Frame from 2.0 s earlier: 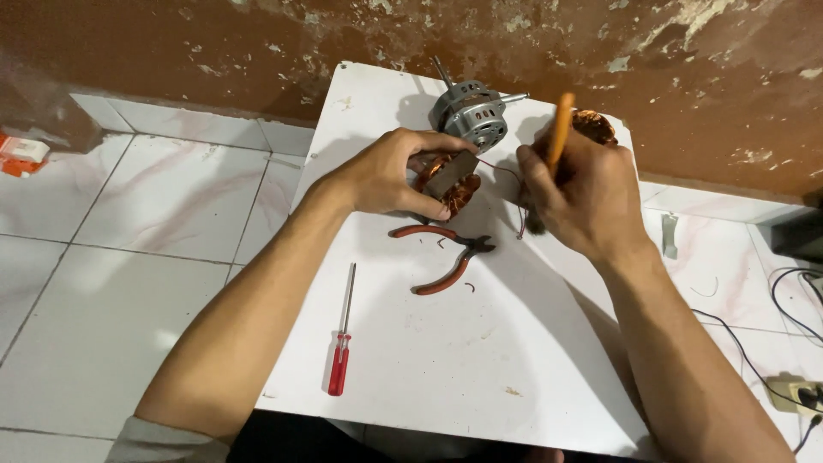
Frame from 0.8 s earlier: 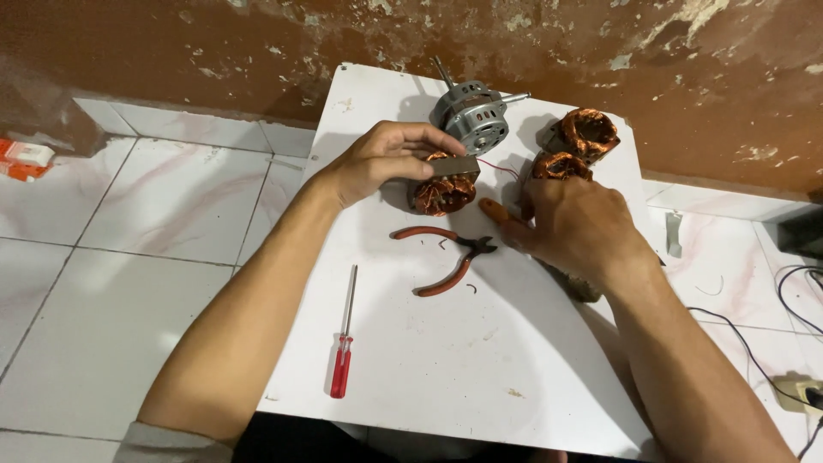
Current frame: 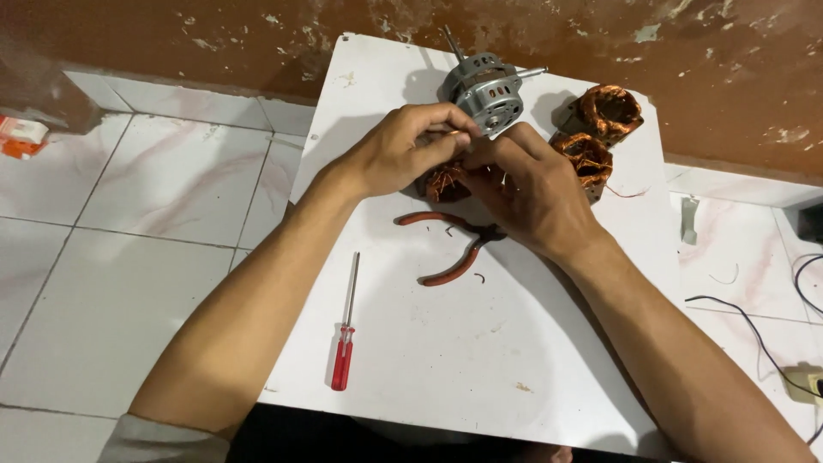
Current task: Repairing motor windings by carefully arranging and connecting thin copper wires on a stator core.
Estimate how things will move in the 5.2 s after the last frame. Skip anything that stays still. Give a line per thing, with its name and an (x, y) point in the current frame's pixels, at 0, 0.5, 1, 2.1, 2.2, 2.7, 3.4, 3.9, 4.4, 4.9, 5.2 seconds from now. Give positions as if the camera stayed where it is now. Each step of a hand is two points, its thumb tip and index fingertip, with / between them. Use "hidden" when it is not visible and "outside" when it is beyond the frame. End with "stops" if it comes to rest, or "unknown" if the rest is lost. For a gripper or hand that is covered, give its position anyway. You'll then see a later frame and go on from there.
left hand: (464, 139)/(478, 138) (467, 140)/(479, 141) (474, 139)/(485, 141) (470, 146)/(479, 147) (471, 143)/(480, 144) (472, 148)/(478, 151) (475, 149)/(477, 149) (473, 154)/(473, 145) (476, 146)/(475, 139) stops
right hand: (462, 174)/(459, 163) (461, 175)/(464, 163) (468, 178)/(475, 145) (484, 160)/(479, 156) (490, 162)/(483, 155) (483, 166)/(479, 157) (505, 152)/(502, 154) (491, 165)/(484, 148) (494, 153)/(491, 150) (497, 158)/(499, 154) (490, 177)/(492, 164)

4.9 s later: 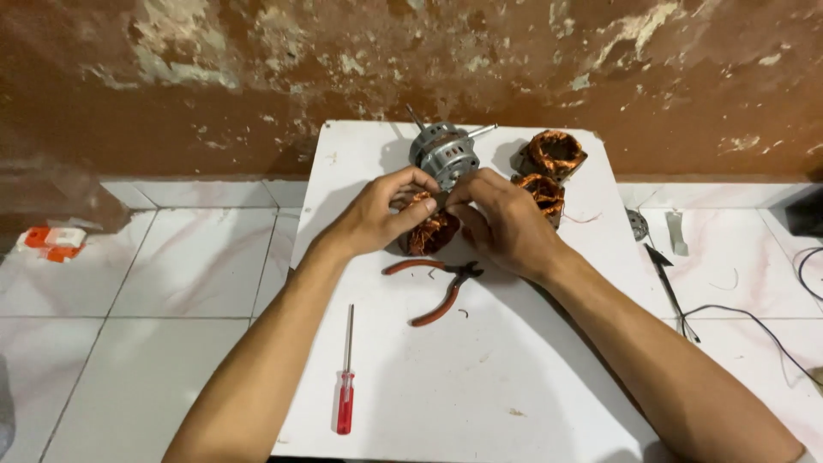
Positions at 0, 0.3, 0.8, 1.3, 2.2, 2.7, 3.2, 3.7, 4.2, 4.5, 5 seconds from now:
right hand: (453, 210)/(453, 206) (450, 226)/(447, 216) (442, 226)/(445, 220) (439, 231)/(436, 225) (453, 219)/(445, 217) (454, 218)/(445, 213) (452, 218)/(446, 218) (447, 215)/(451, 213) (467, 210)/(451, 201) (456, 215)/(451, 211) (462, 224)/(462, 238)

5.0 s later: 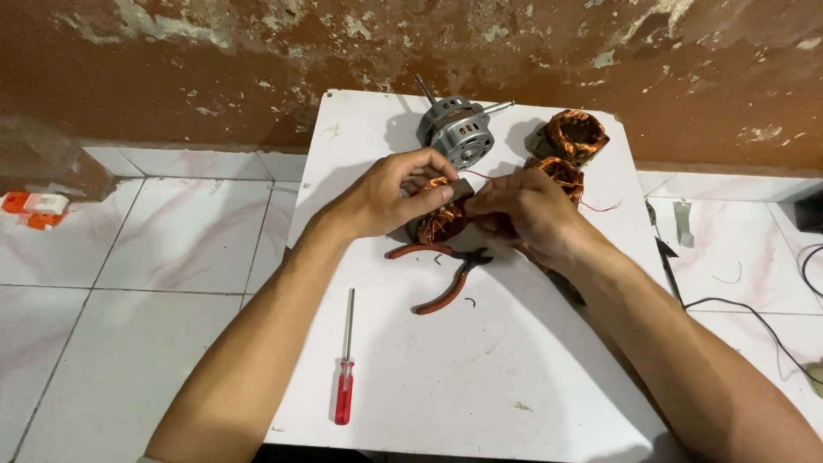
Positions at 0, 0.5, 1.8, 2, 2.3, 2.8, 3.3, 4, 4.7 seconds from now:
right hand: (476, 204)/(476, 220) (475, 206)/(468, 200) (472, 204)/(472, 204) (478, 210)/(479, 219) (488, 185)/(489, 198) (472, 204)/(469, 210) (479, 213)/(476, 207) (474, 205)/(468, 207) (496, 177)/(493, 196)

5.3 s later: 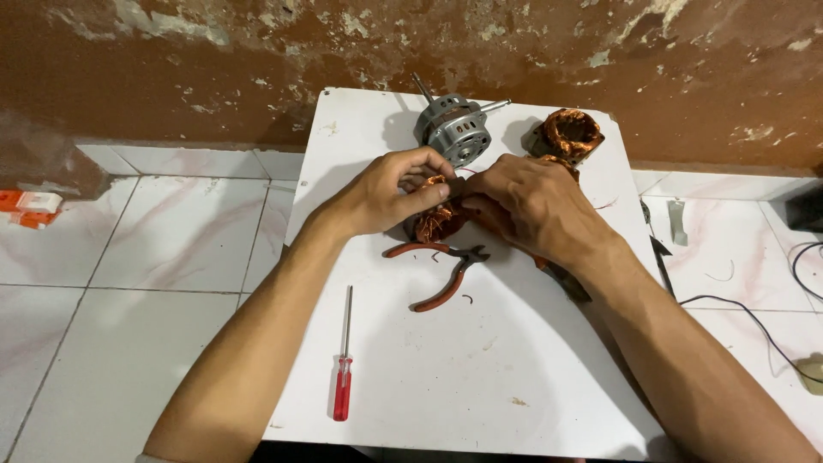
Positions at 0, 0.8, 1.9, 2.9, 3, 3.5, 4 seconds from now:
left hand: (450, 189)/(451, 181) (450, 190)/(452, 182) (449, 191)/(452, 183) (450, 190)/(448, 182) (450, 189)/(447, 181) (448, 183)/(452, 170) (448, 182)/(450, 164)
right hand: (470, 200)/(466, 195) (475, 199)/(471, 200) (470, 207)/(464, 205) (471, 195)/(483, 207) (480, 174)/(490, 207) (474, 191)/(461, 173) (500, 159)/(504, 158)

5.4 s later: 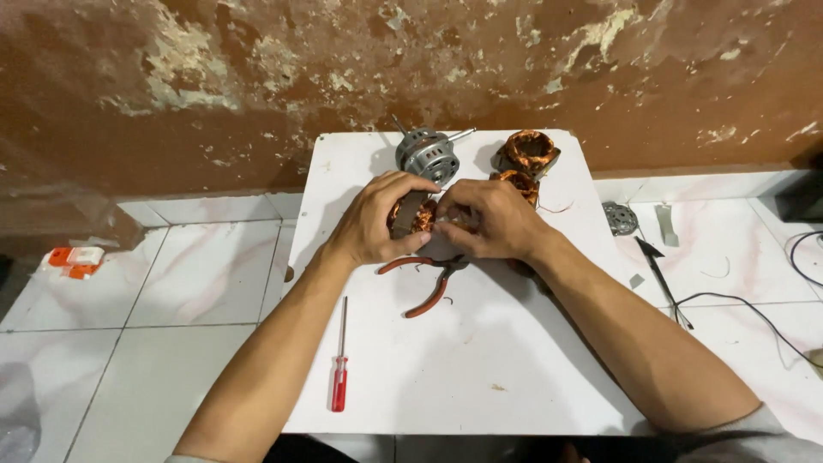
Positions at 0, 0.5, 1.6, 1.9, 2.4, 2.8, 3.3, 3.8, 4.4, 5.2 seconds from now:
left hand: (432, 242)/(437, 191) (420, 217)/(432, 194) (406, 211)/(431, 194) stops
right hand: (440, 229)/(444, 216) (439, 221)/(438, 211) (434, 218)/(431, 217) (437, 216)/(432, 215) (433, 218)/(432, 213) (436, 215)/(437, 211) (451, 212)/(452, 207) (442, 217)/(443, 216) (445, 201)/(445, 206) (447, 211)/(445, 202)

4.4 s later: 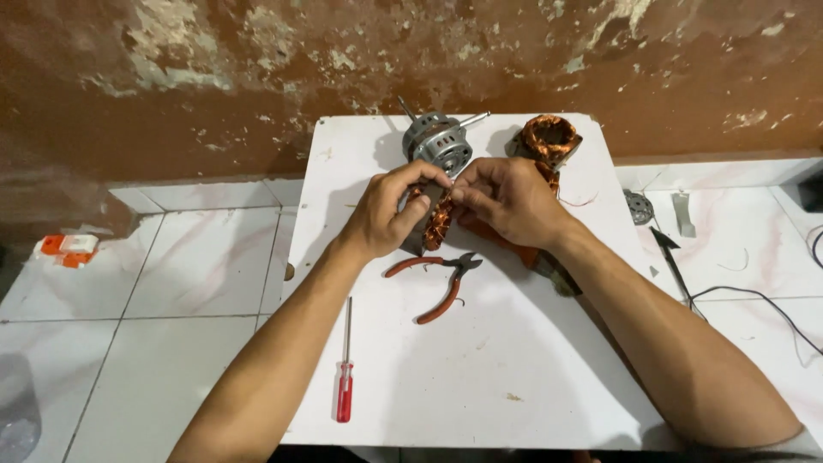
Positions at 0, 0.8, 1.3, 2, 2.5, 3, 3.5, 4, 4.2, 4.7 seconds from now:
right hand: (458, 196)/(458, 200) (460, 206)/(459, 197) (462, 205)/(457, 204) (484, 186)/(476, 195) (454, 212)/(452, 209) (455, 212)/(457, 212) (467, 190)/(463, 205) (455, 209)/(455, 209) (456, 209)/(452, 210) (467, 214)/(464, 201)

